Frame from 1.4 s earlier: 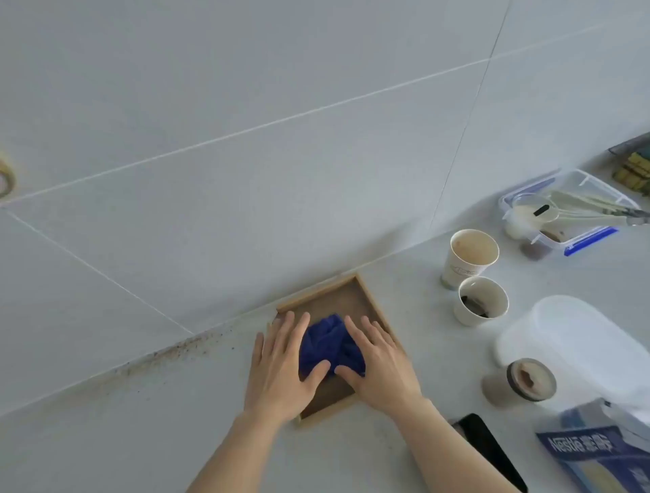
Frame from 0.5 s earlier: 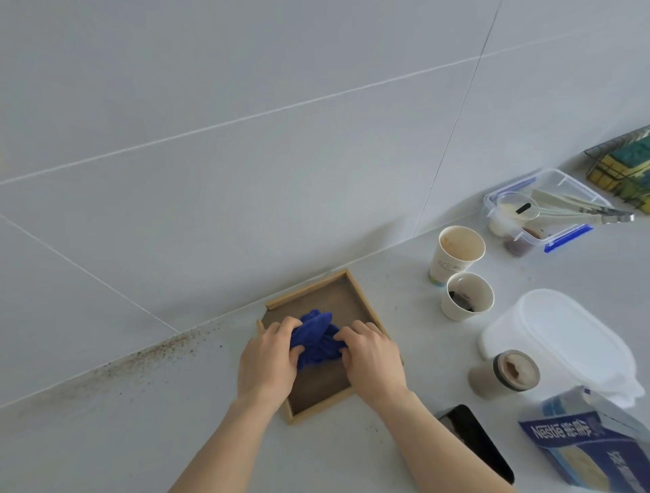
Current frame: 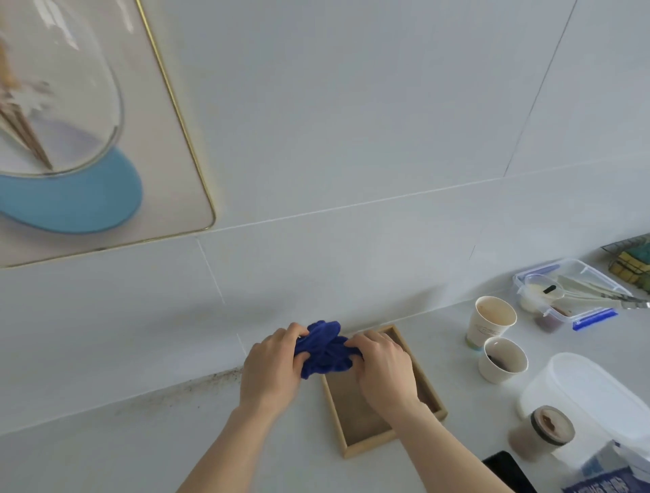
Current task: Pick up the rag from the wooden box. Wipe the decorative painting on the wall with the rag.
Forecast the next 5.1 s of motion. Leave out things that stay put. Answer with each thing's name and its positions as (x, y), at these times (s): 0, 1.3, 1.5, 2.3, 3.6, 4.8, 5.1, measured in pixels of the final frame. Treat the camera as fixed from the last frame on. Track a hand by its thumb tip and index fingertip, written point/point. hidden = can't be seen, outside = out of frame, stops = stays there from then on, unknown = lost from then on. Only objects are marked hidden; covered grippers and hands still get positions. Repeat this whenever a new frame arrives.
blue rag: (325, 349) outside (1, 136) outside (198, 180) outside outside
left hand: (302, 349)/(305, 334) (11, 182)/outside (3, 161)/(0, 86) outside outside outside outside
right hand: (358, 351)/(348, 346) (12, 147)/outside outside/(17, 121) outside (231, 211)/(191, 190) outside outside

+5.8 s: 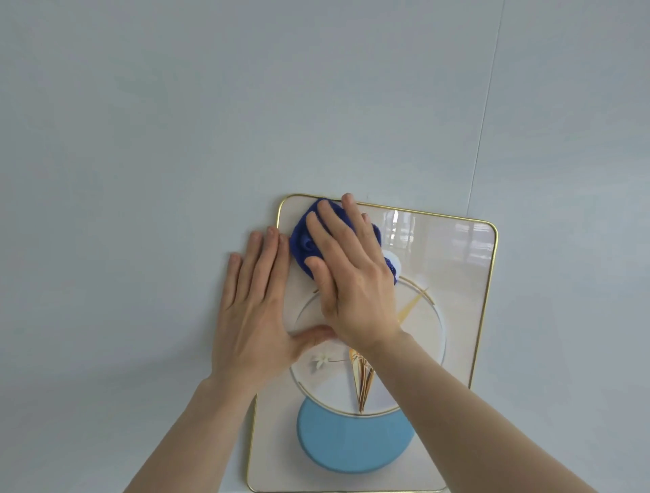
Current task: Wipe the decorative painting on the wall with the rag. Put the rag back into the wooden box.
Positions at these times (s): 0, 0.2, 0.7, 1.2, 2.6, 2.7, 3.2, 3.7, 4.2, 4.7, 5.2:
blue rag: (327, 239) (327, 245) (336, 257) (350, 257) (410, 467) (418, 477) (508, 488) outside outside outside outside
left hand: (338, 319)/(276, 237) (337, 320)/(275, 235) (336, 320)/(277, 234) (336, 321)/(274, 235) (399, 418)/(410, 368) (403, 412)/(414, 386) (464, 425)/(474, 419) (543, 481)/(554, 482) outside outside outside
right hand: (319, 247)/(318, 217) (309, 258)/(308, 231) (319, 274)/(309, 258) (336, 266)/(331, 254) (415, 383)/(405, 390) (427, 387)/(425, 387) (548, 466)/(536, 444) outside outside outside outside

